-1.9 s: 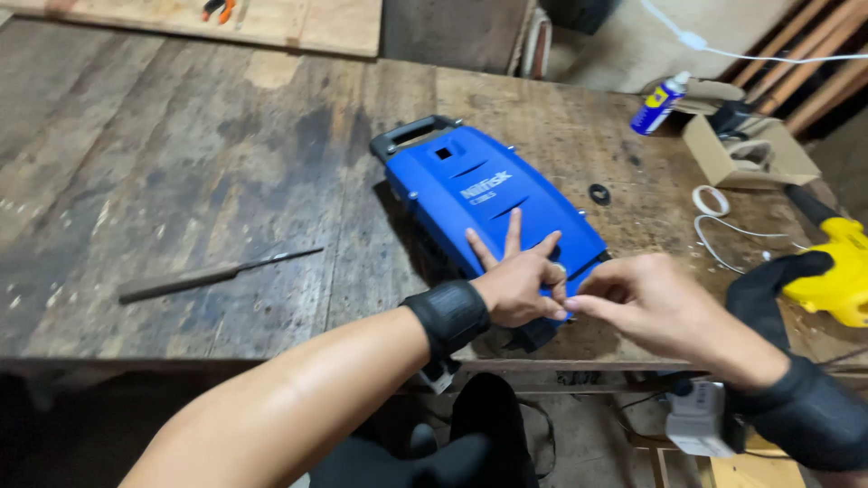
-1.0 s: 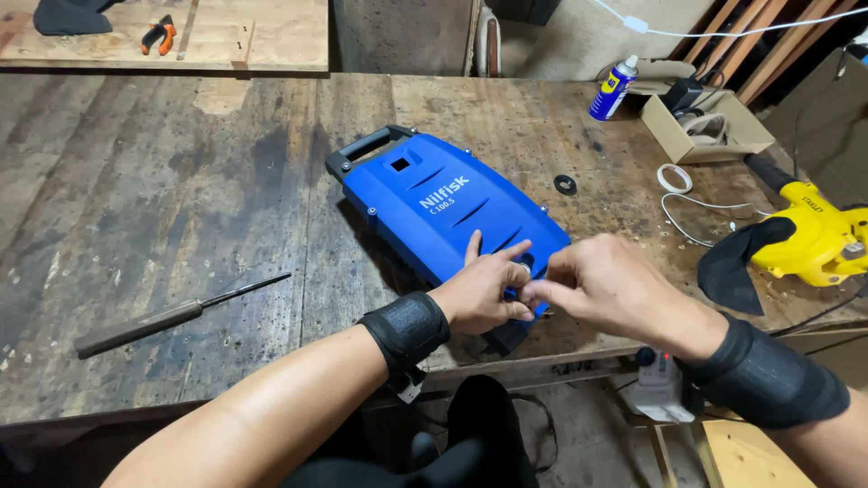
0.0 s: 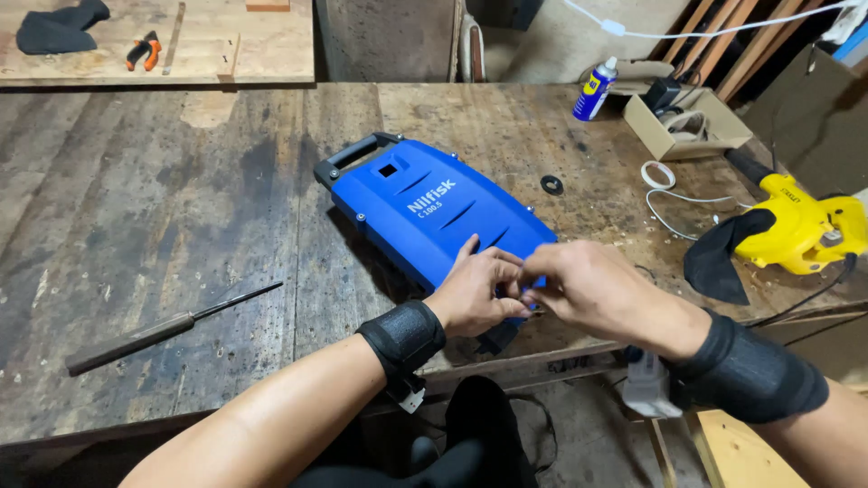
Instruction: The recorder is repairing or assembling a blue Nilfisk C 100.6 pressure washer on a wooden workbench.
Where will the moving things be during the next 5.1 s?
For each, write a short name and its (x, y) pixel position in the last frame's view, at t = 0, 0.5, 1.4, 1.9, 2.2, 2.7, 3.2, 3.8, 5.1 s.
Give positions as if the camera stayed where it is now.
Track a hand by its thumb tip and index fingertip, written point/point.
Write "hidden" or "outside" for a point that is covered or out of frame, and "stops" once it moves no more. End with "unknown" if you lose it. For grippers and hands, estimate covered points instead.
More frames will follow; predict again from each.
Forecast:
blue Nilfisk pressure washer: (439, 225) (439, 225) (439, 225) (439, 225) (439, 225) (439, 225) (441, 227) (439, 225) (420, 219)
small metal hex key: (522, 289) (519, 280) (522, 291) (518, 281) (511, 297) (535, 312) (551, 288) (537, 300) (458, 284)
left hand: (529, 317)/(505, 307) (524, 318)/(519, 308) (532, 316)/(513, 303) (527, 321)/(523, 311) (532, 323)/(518, 309) (533, 329)/(511, 306) (517, 353)/(532, 273) (376, 333)/(437, 240) (470, 298)/(464, 286)
right hand: (528, 309)/(526, 288) (526, 297)/(532, 286) (525, 311)/(512, 276) (535, 305)/(525, 298) (522, 315)/(508, 290) (533, 313)/(528, 299) (565, 302)/(544, 280) (550, 294)/(544, 280) (479, 299)/(464, 293)

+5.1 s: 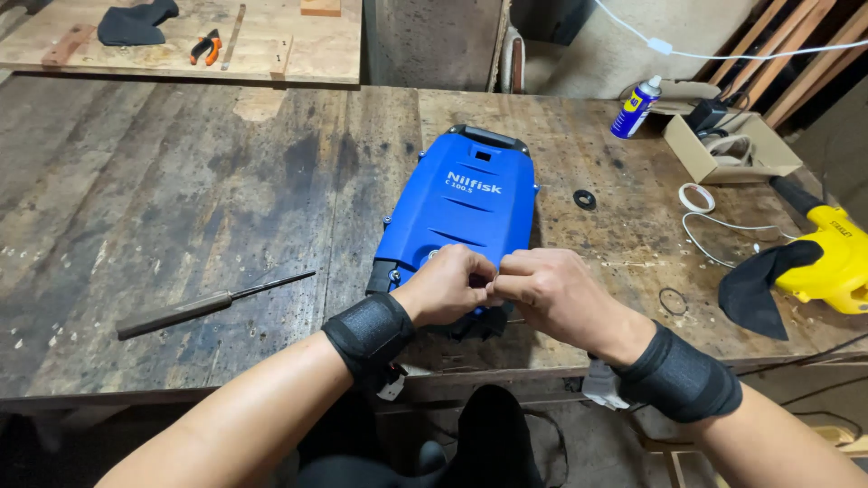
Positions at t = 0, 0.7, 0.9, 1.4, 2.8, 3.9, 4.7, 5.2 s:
right hand: (511, 300)/(497, 292) (502, 301)/(499, 283) (514, 296)/(494, 279) (507, 293)/(511, 276) (497, 293)/(492, 276) (495, 286)/(485, 256) (497, 291)/(499, 281) (497, 291)/(497, 274)

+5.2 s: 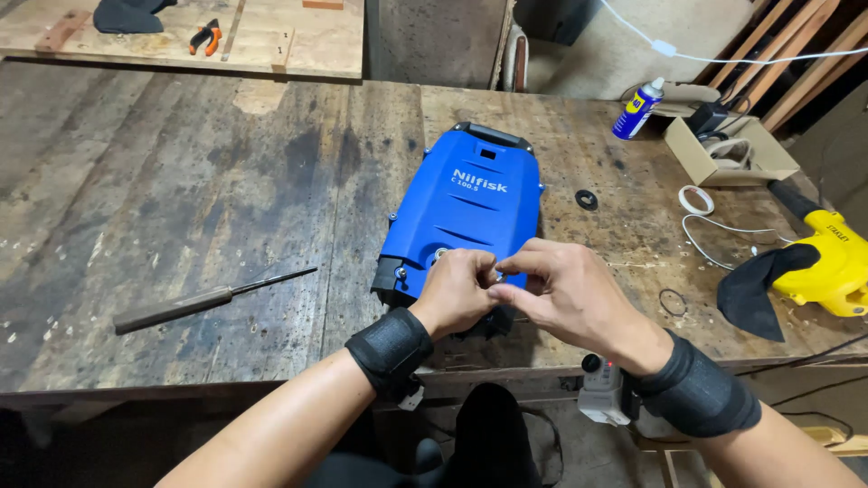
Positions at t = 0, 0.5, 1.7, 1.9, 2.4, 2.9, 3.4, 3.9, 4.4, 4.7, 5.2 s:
blue Nilfisk pressure washer: (468, 217) (468, 217) (468, 217) (466, 216) (467, 217) (476, 218) (486, 217) (515, 235) (512, 233) stops
small metal hex key: (498, 277) (494, 276) (513, 280) (538, 267) (541, 273) (535, 262) (541, 270) (521, 279) (497, 283) (499, 271) (491, 269)
left hand: (509, 292)/(483, 290) (511, 295)/(501, 286) (515, 309)/(506, 273) (524, 319)/(494, 244) (492, 327)/(477, 240) (487, 330)/(496, 244) (444, 329)/(487, 247) (419, 321)/(485, 262) (430, 323)/(491, 261) (487, 290)/(497, 266) (493, 284)/(487, 280)
right hand: (500, 291)/(500, 274) (498, 292)/(493, 267) (528, 277)/(525, 263) (555, 265)/(550, 250) (558, 265)/(557, 252) (550, 255)/(546, 245) (559, 265)/(556, 255) (533, 274)/(534, 264) (511, 276)/(509, 266) (508, 274)/(509, 263) (496, 279)/(490, 263)

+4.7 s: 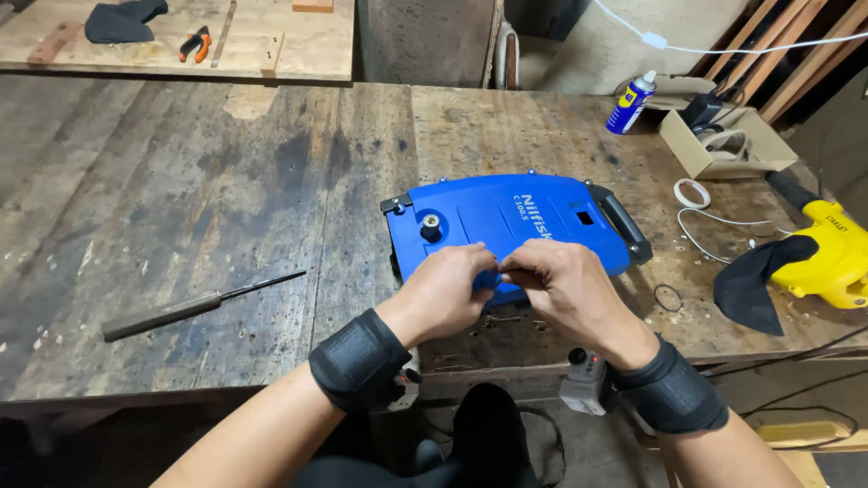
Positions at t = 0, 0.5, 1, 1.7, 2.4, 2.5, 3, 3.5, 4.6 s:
left hand: (488, 294)/(497, 269) (493, 288)/(487, 284) (491, 287)/(485, 285) (493, 290)/(486, 286) (502, 286)/(500, 273) (502, 286)/(502, 276) (503, 286)/(486, 280) (498, 289)/(487, 291) (498, 278)/(478, 279)
right hand: (508, 278)/(509, 267) (496, 284)/(490, 268) (492, 270)/(526, 269) (493, 282)/(504, 272) (502, 276)/(503, 266) (509, 281)/(502, 267) (501, 273)/(491, 255) (508, 419)/(515, 329) outside

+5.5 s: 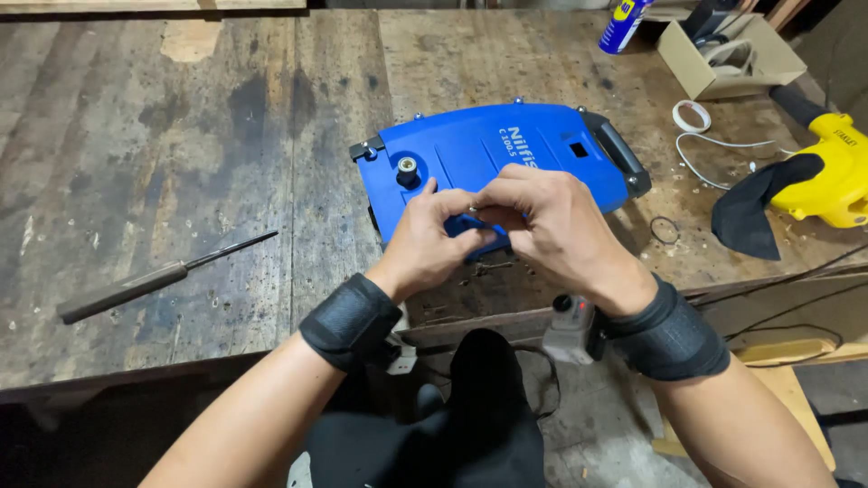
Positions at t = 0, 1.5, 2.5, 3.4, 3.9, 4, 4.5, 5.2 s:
small metal hex key: (475, 210) (471, 216) (485, 239) (491, 260) hidden hidden hidden hidden
left hand: (490, 234)/(489, 215) (481, 227)/(472, 216) (471, 264)/(478, 254) (472, 286)/(482, 283) (482, 289)/(511, 276) (480, 277)/(496, 276) (482, 269)/(485, 265) (483, 272)/(486, 261)
right hand: (485, 222)/(477, 203) (497, 225)/(481, 196) (477, 227)/(507, 252) (492, 243)/(496, 244) (506, 233)/(519, 225) (502, 233)/(510, 205) (493, 211)/(506, 231) (495, 223)/(504, 233)

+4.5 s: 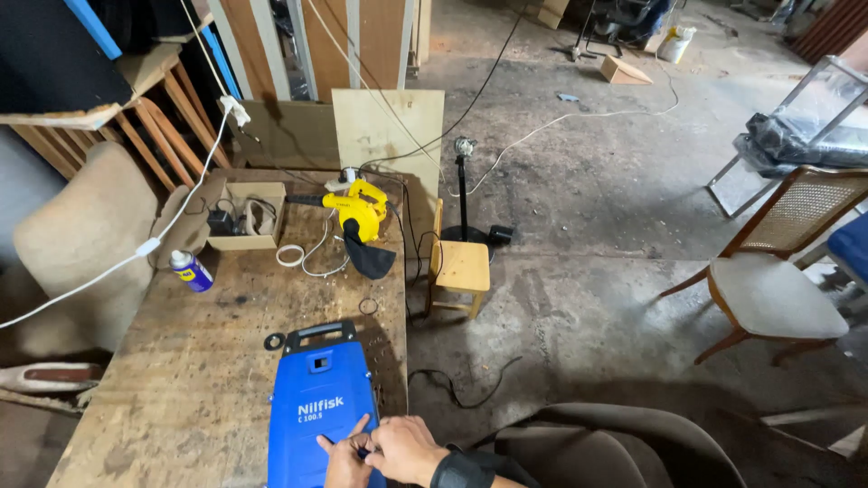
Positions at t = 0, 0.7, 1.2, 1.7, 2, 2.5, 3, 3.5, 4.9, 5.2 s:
blue Nilfisk pressure washer: (321, 418) (321, 418) (321, 418) (321, 418) (321, 418) (321, 418) (321, 418) (321, 418) (312, 475) (314, 474)
left hand: (377, 452)/(375, 450) (379, 451)/(373, 449) (386, 458)/(380, 449) (386, 459)/(378, 453) (386, 458)/(376, 453) (383, 456)/(376, 450) (381, 456)/(385, 444) (381, 450)/(381, 442) outside/(311, 440) outside/(334, 447)
right hand: (369, 461)/(378, 452) (376, 460)/(380, 453) (384, 455)/(377, 452) (386, 454)/(378, 453) (385, 453)/(377, 452) (373, 448)/(391, 440) (377, 454)/(375, 452) (372, 449)/(373, 445) (385, 407)/(379, 402) (387, 415)/(381, 412)

